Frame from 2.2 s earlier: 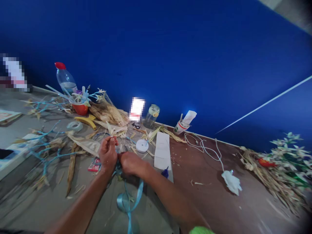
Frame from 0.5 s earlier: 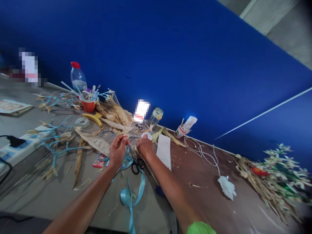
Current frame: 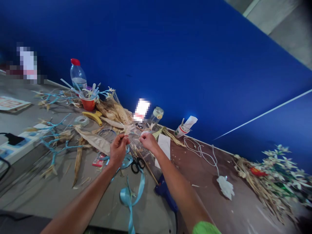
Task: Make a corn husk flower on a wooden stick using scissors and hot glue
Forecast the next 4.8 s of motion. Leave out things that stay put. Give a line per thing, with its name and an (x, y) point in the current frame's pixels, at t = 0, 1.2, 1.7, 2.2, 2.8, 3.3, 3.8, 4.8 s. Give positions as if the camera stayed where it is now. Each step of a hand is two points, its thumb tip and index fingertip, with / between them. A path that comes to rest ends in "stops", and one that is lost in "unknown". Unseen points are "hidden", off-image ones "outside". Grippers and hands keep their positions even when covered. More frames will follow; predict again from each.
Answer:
corn husk flower on a thin stem: (128, 131) (131, 132) (136, 134) (141, 145) (142, 146) (145, 147) stops
small corn husk petal: (138, 138) (152, 153) (149, 148) (146, 143) (147, 144) (149, 144) stops
left hand: (127, 137)/(128, 137) (132, 139)/(131, 139) (136, 142)/(135, 141) (140, 145)/(138, 145) (143, 148)/(140, 149) (145, 153)/(144, 152) (146, 154)/(144, 155) (144, 155)/(144, 156)
right hand: (141, 139)/(141, 142) (155, 142)/(157, 144) (139, 141)/(136, 143) (150, 138)/(147, 142) (151, 139)/(147, 139) (149, 141)/(145, 141) (151, 144)/(146, 144) (149, 143)/(145, 143)

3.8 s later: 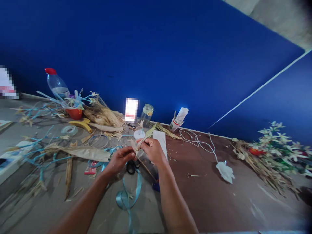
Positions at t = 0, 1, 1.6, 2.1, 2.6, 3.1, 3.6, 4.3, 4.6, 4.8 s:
black-handled scissors: (132, 165) (132, 165) (132, 165) (132, 165) (132, 165) (129, 167) (143, 158) (177, 148) (167, 158) (165, 155)
small corn husk petal: (140, 144) (140, 144) (145, 148) (146, 150) (147, 151) (145, 150) (145, 150) (145, 150) hidden hidden
right hand: (141, 143)/(136, 144) (138, 142)/(135, 144) (145, 139)/(143, 141) (149, 138)/(147, 139) (151, 151)/(148, 150) (135, 169)/(132, 162) (148, 163)/(143, 157) (180, 153)/(170, 144) (167, 165)/(159, 159) (165, 164)/(157, 156)

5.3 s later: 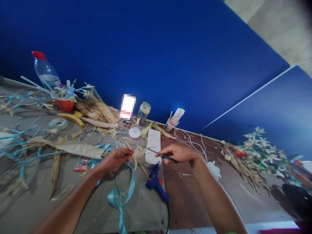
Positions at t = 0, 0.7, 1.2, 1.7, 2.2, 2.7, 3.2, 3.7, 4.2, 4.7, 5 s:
corn husk flower on a thin stem: (137, 155) (138, 157) (138, 157) (138, 157) (138, 155) (132, 147) (133, 150) (132, 145) (129, 144) (128, 143) (120, 139)
black-handled scissors: (161, 155) (162, 158) (162, 158) (164, 159) (165, 152) (138, 155) (147, 137) (151, 136) (146, 138) (145, 141) (141, 143)
left hand: (131, 157)/(133, 159) (132, 158)/(133, 161) (131, 159)/(134, 161) (132, 160)/(134, 162) (131, 159)/(134, 161) (126, 148)/(129, 146) (130, 152)/(132, 151) (127, 148)/(128, 147) (128, 149)/(128, 147) (129, 148)/(128, 146) (124, 145)/(123, 143)
right hand: (164, 164)/(155, 158) (166, 167)/(156, 160) (166, 167)/(157, 160) (168, 168)/(159, 163) (165, 159)/(159, 153) (137, 160)/(136, 153) (144, 140)/(144, 135) (144, 139)/(148, 133) (139, 143)/(143, 135) (138, 145)/(142, 137) (134, 148)/(138, 139)

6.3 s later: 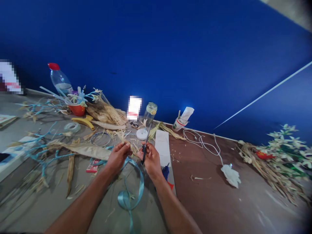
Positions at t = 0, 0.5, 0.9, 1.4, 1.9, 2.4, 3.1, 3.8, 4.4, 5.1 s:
corn husk flower on a thin stem: (123, 138) (118, 135) (118, 134) (118, 135) (118, 135) (118, 135) (118, 136) (129, 145) (135, 144) (136, 144)
black-handled scissors: (145, 147) (134, 155) (133, 157) (135, 155) (132, 157) (132, 157) (139, 151) (141, 163) stops
left hand: (131, 144)/(129, 148) (127, 141)/(124, 146) (128, 142)/(123, 147) (128, 141)/(122, 147) (128, 141)/(123, 148) (127, 141)/(122, 147) (129, 142)/(125, 146) (135, 148)/(133, 150) (133, 146)/(139, 148) (132, 144)/(138, 145)
right hand: (137, 152)/(141, 143) (129, 161)/(129, 156) (127, 163)/(126, 160) (130, 161)/(128, 158) (129, 162)/(126, 160) (128, 161)/(126, 159) (139, 159)/(139, 150) (137, 151)/(137, 148) (150, 150)/(150, 153) (149, 152)/(150, 156)

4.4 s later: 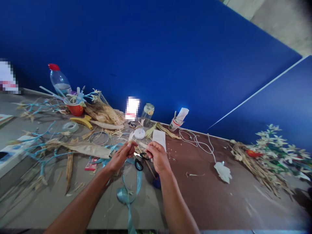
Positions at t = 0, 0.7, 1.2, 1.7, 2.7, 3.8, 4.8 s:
corn husk flower on a thin stem: (133, 142) (134, 142) (137, 147) (139, 155) (131, 141) (127, 138) (128, 138)
blue hot glue gun: (157, 182) (157, 182) (157, 182) (157, 182) (157, 182) (150, 154) (145, 152)
left hand: (132, 144)/(137, 146) (131, 142)/(137, 143) (134, 150)/(137, 144) (137, 158)/(135, 159) (130, 146)/(130, 145) (128, 143)/(126, 146) (128, 144)/(125, 147)
right hand: (147, 147)/(148, 150) (147, 150)/(148, 153) (146, 150)/(147, 153) (145, 156)/(146, 157) (168, 181)/(168, 174) (143, 166)/(143, 158) (142, 160)/(142, 162)

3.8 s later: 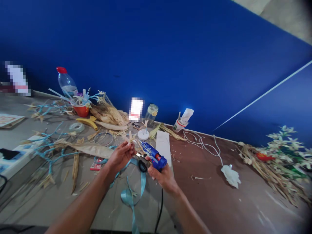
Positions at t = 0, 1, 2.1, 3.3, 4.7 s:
blue hot glue gun: (154, 156) (149, 154) (147, 157) (148, 157) (155, 163)
right hand: (147, 167)/(147, 159) (146, 161)/(146, 163) (144, 165)/(145, 164) (144, 165)/(145, 164) (155, 172)/(155, 162)

